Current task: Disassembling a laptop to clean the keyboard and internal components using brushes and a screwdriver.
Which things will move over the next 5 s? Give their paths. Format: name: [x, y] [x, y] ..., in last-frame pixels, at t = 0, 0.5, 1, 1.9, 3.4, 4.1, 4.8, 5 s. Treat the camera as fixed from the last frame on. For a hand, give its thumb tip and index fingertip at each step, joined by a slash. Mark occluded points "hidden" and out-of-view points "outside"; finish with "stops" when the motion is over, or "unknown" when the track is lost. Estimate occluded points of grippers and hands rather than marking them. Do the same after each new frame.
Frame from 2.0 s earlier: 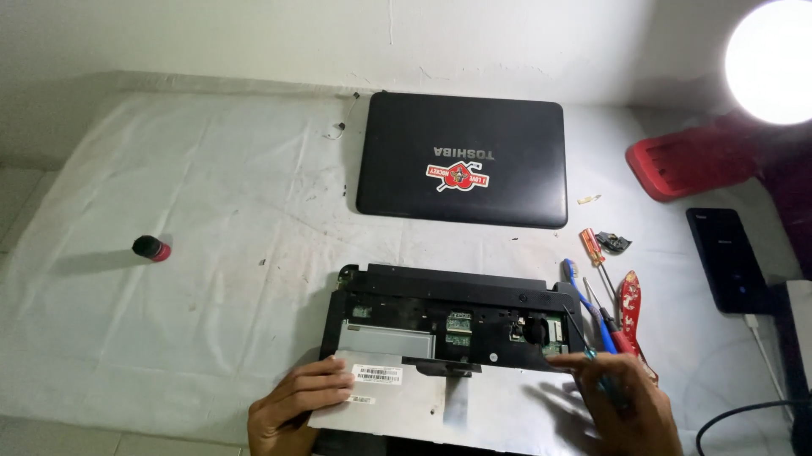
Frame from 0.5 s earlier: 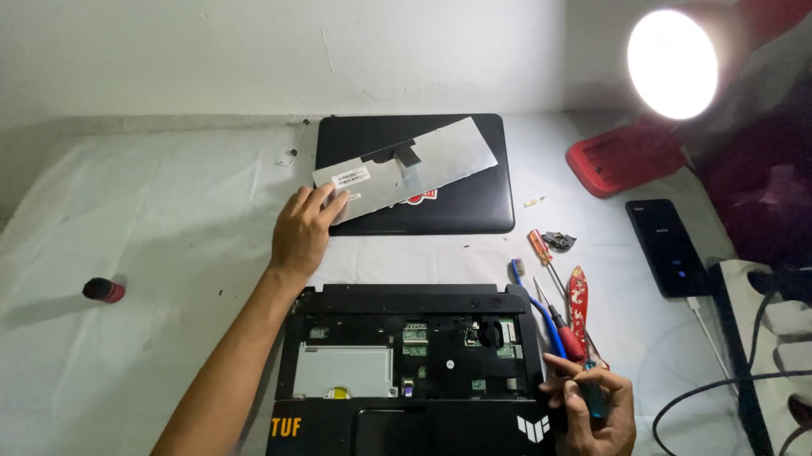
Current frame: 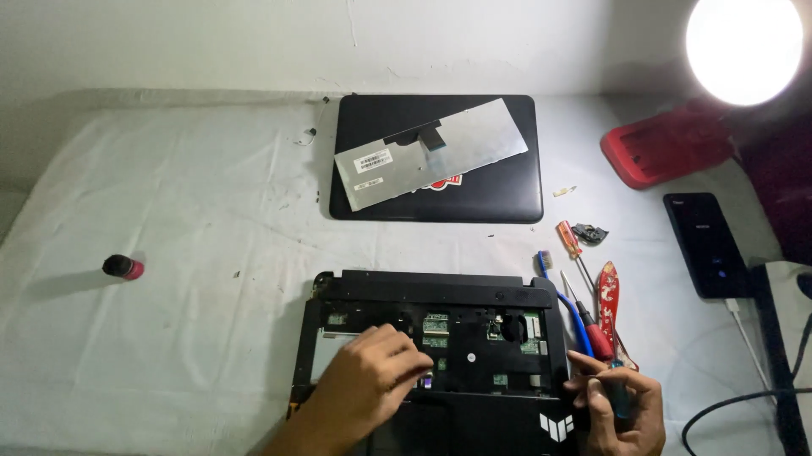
teal and black screwdriver: [617, 386] [621, 387] [621, 385] [622, 388] [636, 406] [477, 394] stops
small blue tape piece: [426, 381] [428, 383] [429, 385] hidden [256, 298] stops
left hand: [425, 376]/[428, 365] [421, 370]/[421, 385] [418, 375]/[419, 385] [394, 372]/[396, 369] [415, 395]/[417, 389] [423, 403]/[424, 381] stops
right hand: [593, 383]/[600, 376] [594, 386]/[602, 378] [594, 385]/[602, 379] [595, 385]/[602, 378] [620, 381]/[606, 367] [489, 397]/[481, 389] [484, 394]/[476, 384] [484, 396]/[475, 386]

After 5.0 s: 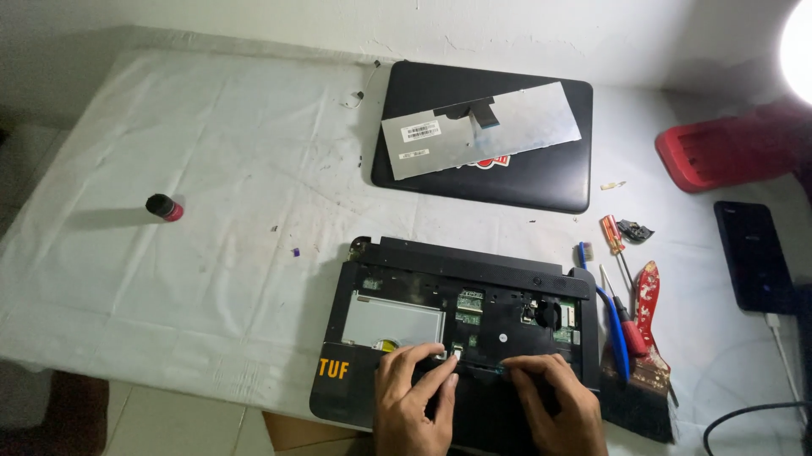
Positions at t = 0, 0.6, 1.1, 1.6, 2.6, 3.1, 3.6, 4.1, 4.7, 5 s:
teal and black screwdriver: [504, 369] [506, 367] [510, 365] [556, 353] [554, 315] [550, 311] [551, 309] [547, 307] [544, 305] [539, 305]
left hand: [453, 374]/[457, 353] [457, 376]/[452, 338] [459, 375]/[460, 354] [424, 367]/[422, 345] [413, 355]/[413, 337] [411, 355]/[410, 339] [413, 356]/[410, 340] [513, 314]/[514, 300] [520, 306]/[516, 311] [507, 301]/[515, 311]
right hand: [515, 375]/[506, 364] [520, 374]/[512, 360] [525, 372]/[516, 361] [569, 365]/[570, 353] [534, 324]/[542, 310] [528, 317]/[535, 304] [532, 318]/[536, 303] stops

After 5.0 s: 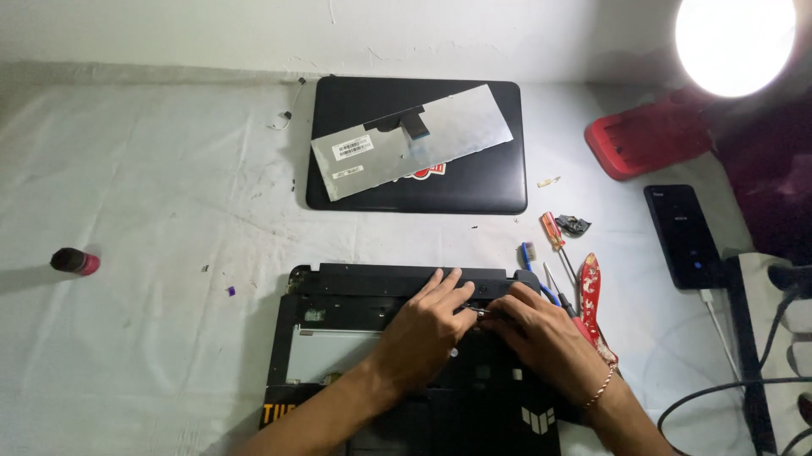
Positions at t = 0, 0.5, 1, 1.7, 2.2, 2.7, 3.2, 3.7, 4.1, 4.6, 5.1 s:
teal and black screwdriver: [490, 313] [489, 312] [506, 308] [513, 306] [516, 304] [523, 302] [551, 298] [595, 292] [589, 292] [575, 292] [580, 293]
left hand: [456, 315]/[465, 323] [456, 311]/[469, 315] [465, 321]/[482, 310] [480, 309]/[480, 305] [480, 314]/[479, 305] [459, 340]/[484, 322] [452, 323]/[476, 304] [403, 296]/[415, 265] [324, 365]/[321, 333] [303, 369]/[297, 340] [302, 369]/[295, 340]
right hand: [487, 325]/[489, 317] [486, 321]/[488, 314] [494, 313]/[495, 307] [500, 312]/[499, 295] [502, 307]/[504, 292] [508, 301]/[509, 290] [530, 293]/[535, 284] [581, 279]/[567, 278] [572, 282]/[564, 279] [556, 281]/[559, 282] [559, 285]/[561, 281]

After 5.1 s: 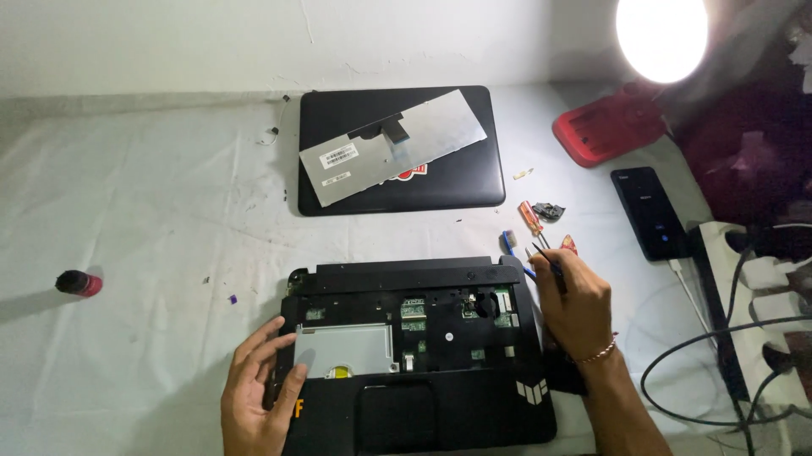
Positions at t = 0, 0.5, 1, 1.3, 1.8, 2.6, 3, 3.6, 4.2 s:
left hand: [303, 364]/[295, 339] [298, 365]/[294, 342] [285, 366]/[279, 344] [290, 368]/[277, 341] [377, 373]/[380, 359] [406, 371]/[405, 365] [406, 366]/[403, 365] [396, 344]/[390, 347] [339, 355]/[335, 337]

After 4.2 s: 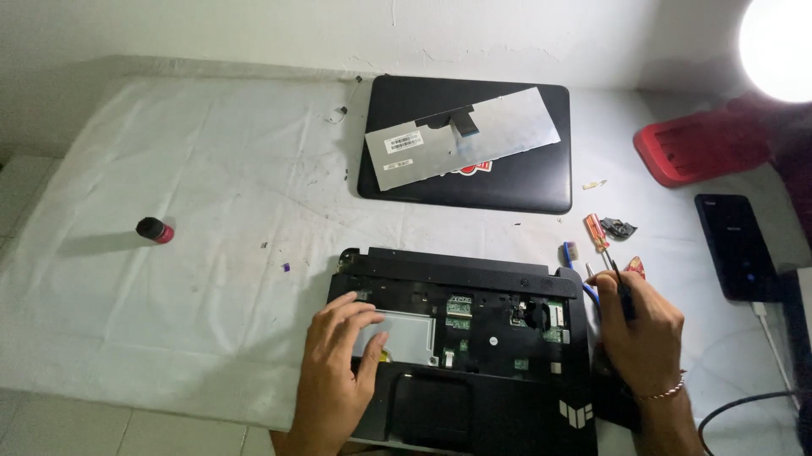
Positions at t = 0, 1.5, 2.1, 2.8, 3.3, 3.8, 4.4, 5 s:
teal and black screwdriver: [623, 289] [625, 289] [634, 305] [636, 399] [607, 412] [640, 376] [662, 298] [711, 298]
red-handled paintbrush: [613, 385] [613, 385] [613, 385] [613, 385] [613, 385] [613, 385] [629, 338] [663, 342]
left hand: [384, 336]/[382, 318] [321, 325]/[323, 305] [338, 335]/[327, 324] [394, 353]/[381, 330] [464, 403]/[459, 367] [458, 405]/[456, 365] stops
right hand: [601, 280]/[594, 287] [602, 278]/[602, 275] [630, 319]/[639, 271] [620, 380]/[616, 360] [577, 401]/[587, 373] [623, 354]/[628, 372] [619, 303]/[650, 328] [669, 298]/[689, 312]

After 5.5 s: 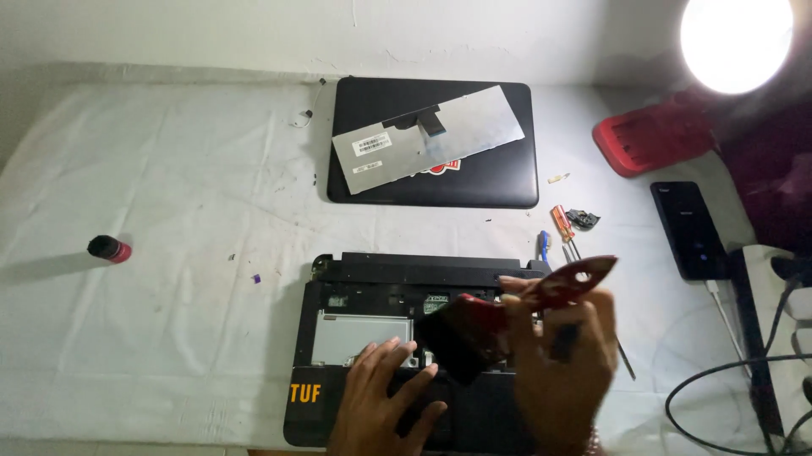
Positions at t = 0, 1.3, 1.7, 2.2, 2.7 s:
teal and black screwdriver: [563, 339] [667, 293] [625, 299] [581, 371] [588, 368]
red-handled paintbrush: [501, 314] [644, 328] [615, 328] [621, 326] [621, 326]
left hand: [442, 409]/[434, 367] [360, 368]/[339, 350] [315, 380]/[271, 365] [326, 365]/[293, 378] [318, 342]/[297, 376]
right hand: [513, 295]/[534, 338] [635, 291]/[654, 315] [602, 301]/[617, 301] [540, 371]/[568, 373] [549, 353]/[576, 387]

